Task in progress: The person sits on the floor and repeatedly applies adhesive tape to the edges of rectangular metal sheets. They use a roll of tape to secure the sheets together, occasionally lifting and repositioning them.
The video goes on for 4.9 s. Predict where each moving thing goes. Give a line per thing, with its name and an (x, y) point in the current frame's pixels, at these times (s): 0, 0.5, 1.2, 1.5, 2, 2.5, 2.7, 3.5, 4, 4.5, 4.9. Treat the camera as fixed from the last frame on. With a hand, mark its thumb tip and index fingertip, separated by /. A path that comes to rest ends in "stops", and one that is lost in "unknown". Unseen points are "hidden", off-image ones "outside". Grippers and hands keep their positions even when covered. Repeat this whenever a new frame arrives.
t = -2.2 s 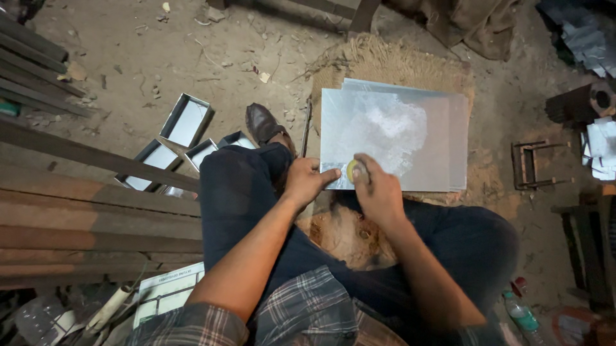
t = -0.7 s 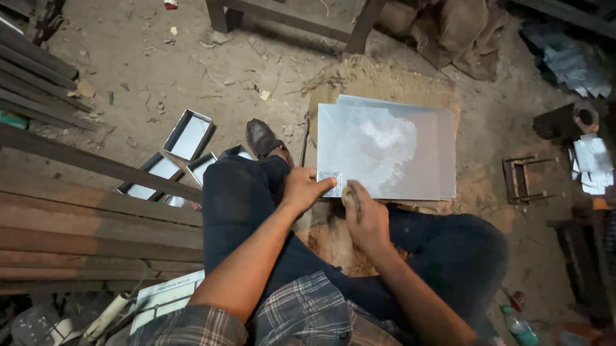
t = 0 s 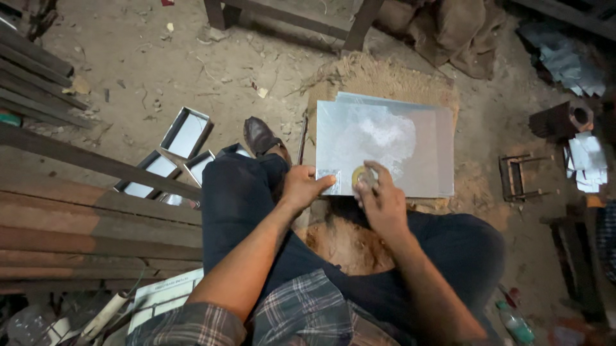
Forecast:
large rectangular metal sheet: (375, 149) (379, 151) (379, 151) (376, 152) (379, 152) (377, 152) (377, 152) (366, 157) (387, 146) (378, 140) (377, 136)
small square metal piece: (328, 181) (330, 181) (331, 183) (327, 183) (329, 184) (326, 182) (326, 180) (314, 181) (330, 173) (334, 183) (334, 191)
round yellow tape-like disc: (364, 178) (346, 160) (335, 164) (331, 166) (343, 166) (350, 168) (378, 182) (367, 219) (356, 199) (374, 186) (414, 173)
left hand: (333, 180)/(324, 185) (336, 180)/(333, 175) (335, 182)/(334, 178) (332, 182)/(331, 179) (333, 183)/(331, 182) (331, 182)/(328, 181) (332, 180)/(323, 182) (319, 175)/(317, 180) (345, 173)/(337, 170) (345, 182)/(343, 184) (338, 191)/(335, 192)
right hand: (361, 185)/(364, 167) (348, 161)/(354, 158) (333, 165)/(340, 162) (331, 168)/(335, 166) (340, 169)/(344, 167) (350, 170)/(357, 168) (377, 184)/(382, 186) (372, 224)/(371, 220) (363, 194)/(353, 200) (378, 180)/(369, 188) (422, 169)/(407, 172)

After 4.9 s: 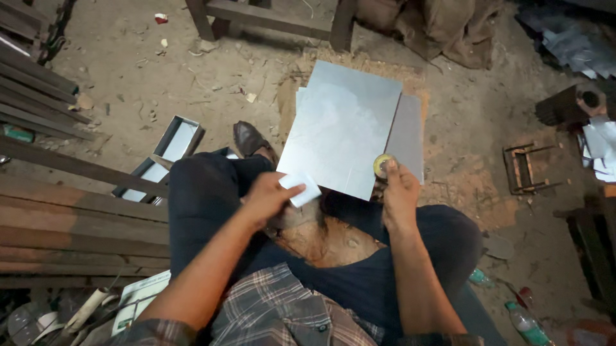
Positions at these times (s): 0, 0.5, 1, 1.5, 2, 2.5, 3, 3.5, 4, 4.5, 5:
small square metal piece: (300, 188) (273, 166) (276, 166) (278, 163) (286, 175) (287, 166) (290, 168) (296, 175) stops
round yellow tape-like disc: (384, 166) (378, 169) (379, 174) (382, 171) (377, 167) (374, 167) (370, 168) (370, 168) (369, 165) (376, 168) (372, 169)
left hand: (303, 188)/(303, 190) (275, 165)/(277, 170) (279, 166)/(278, 174) (281, 167)/(281, 169) (290, 179)/(282, 185) (279, 168)/(275, 163) (286, 170)/(284, 167) (289, 174)/(283, 172) (288, 173)/(283, 171) (295, 189)/(284, 181) (291, 189)/(282, 185)
right hand: (390, 162)/(378, 166) (386, 163)/(373, 168) (386, 168)/(374, 173) (388, 164)/(395, 154) (382, 163)/(379, 158) (377, 164)/(381, 155) (373, 166)/(373, 162) (371, 167)/(376, 158) (369, 162)/(374, 151) (377, 166)/(380, 156) (374, 167)/(380, 156)

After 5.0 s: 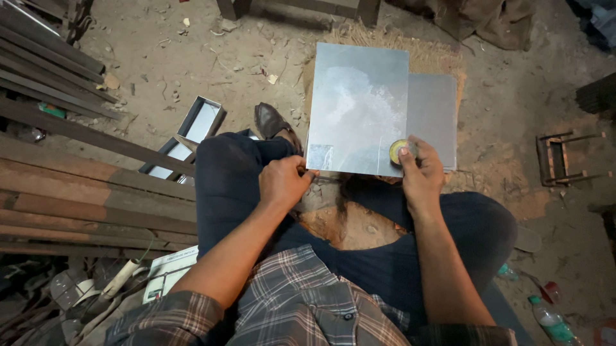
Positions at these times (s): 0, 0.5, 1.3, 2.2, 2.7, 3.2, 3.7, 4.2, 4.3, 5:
round yellow tape-like disc: (401, 152) (401, 153) (401, 153) (401, 154) (399, 152) (401, 153) (400, 152) (400, 153) (400, 153) (372, 159)
left hand: (317, 170)/(308, 166) (317, 170)/(305, 168) (318, 171)/(305, 157) (325, 172)/(316, 140) (325, 172)/(315, 137) (320, 171)/(305, 139) (319, 169)/(309, 144) (316, 168)/(311, 150) (315, 169)/(310, 153) (324, 145)/(313, 166)
right hand: (404, 150)/(410, 139) (403, 150)/(408, 140) (403, 150)/(407, 142) (403, 152)/(407, 142) (402, 151)/(407, 142) (403, 151)/(408, 140) (402, 150)/(407, 140) (402, 150)/(406, 142) (402, 150)/(407, 141) (371, 158)/(370, 155)

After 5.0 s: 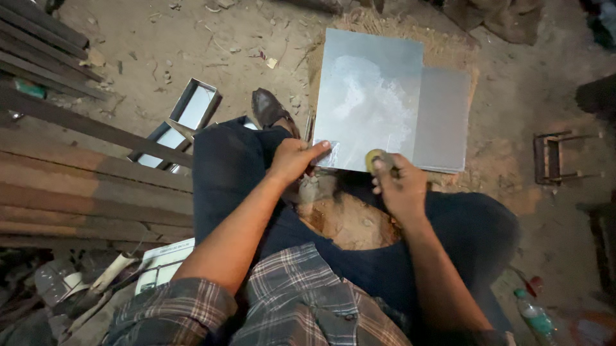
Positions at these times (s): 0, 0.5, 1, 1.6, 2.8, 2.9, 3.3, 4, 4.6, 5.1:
round yellow tape-like disc: (377, 161) (352, 149) (350, 143) (352, 145) (348, 171) (350, 156) (353, 165) (362, 149) (316, 136) (311, 136)
left hand: (327, 144)/(315, 165) (334, 155)/(317, 164) (335, 153)/(326, 158) (337, 156)/(326, 163) stops
right hand: (376, 161)/(375, 157) (349, 154)/(357, 136) (345, 147)/(354, 126) (352, 149)/(359, 131) (343, 174)/(350, 157) (346, 155)/(352, 139) (349, 165)/(355, 149) (359, 159)/(367, 141) (322, 141)/(328, 136) (317, 141)/(324, 138)

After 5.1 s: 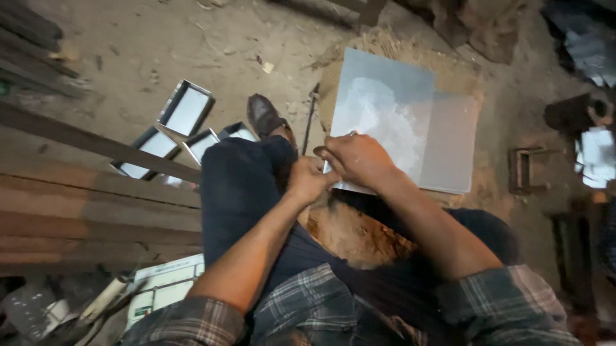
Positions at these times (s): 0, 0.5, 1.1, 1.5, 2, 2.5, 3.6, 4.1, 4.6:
large rectangular metal sheet: (381, 122) (383, 123) (383, 121) (382, 125) (380, 126) (375, 122) (386, 139) (396, 146) (383, 130)
small square metal piece: (329, 170) (330, 170) (328, 167) (336, 170) (336, 168) (326, 165) (350, 200) (314, 127) (326, 98)
round yellow tape-like disc: (321, 152) (326, 151) (323, 152) (382, 165) (362, 219) (361, 232) (407, 217) (389, 227) (390, 200)
left hand: (344, 175)/(334, 177) (341, 174)/(334, 176) (341, 170)/(328, 179) (342, 171)/(334, 175) (334, 160)/(326, 177) (341, 171)/(329, 167) (356, 206)/(349, 208) (323, 125)/(314, 126) (334, 97)/(320, 95)
right hand: (328, 157)/(334, 154) (333, 157)/(342, 154) (328, 158)/(334, 153) (381, 171)/(385, 175) (355, 224)/(355, 215) (361, 240)/(357, 230) (409, 216)/(408, 210) (392, 231)/(391, 224) (394, 198)/(390, 193)

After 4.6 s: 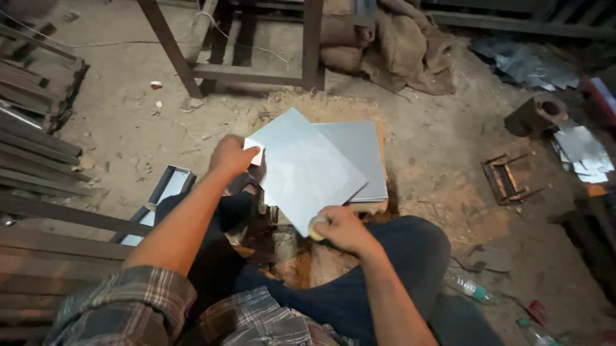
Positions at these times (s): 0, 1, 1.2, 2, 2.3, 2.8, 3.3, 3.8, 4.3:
large rectangular metal sheet: (302, 169) (324, 177) (315, 182) (315, 172) (317, 173) (317, 171) (314, 170) (311, 170) (308, 173)
small square metal piece: (253, 152) (250, 189) (246, 201) (250, 201) (256, 204) (256, 201) (259, 201) (263, 203) (261, 206)
round yellow tape-like disc: (317, 229) (357, 218) (355, 209) (361, 203) (360, 202) (355, 196) (349, 200) (348, 192) (344, 191)
left hand: (258, 150)/(249, 150) (253, 186)/(246, 189) (249, 197)/(246, 197) (251, 199)/(253, 201) (259, 202)/(259, 204) (255, 199)/(254, 206) (253, 200)/(253, 204) (257, 205)/(254, 213) (255, 206)/(253, 215)
right hand: (318, 226)/(317, 223) (357, 211)/(360, 211) (354, 203)/(360, 201) (359, 198)/(370, 193) (359, 200)/(367, 199) (354, 195)/(365, 191) (348, 200)/(355, 200) (346, 192)/(357, 185) (344, 192)/(351, 189)

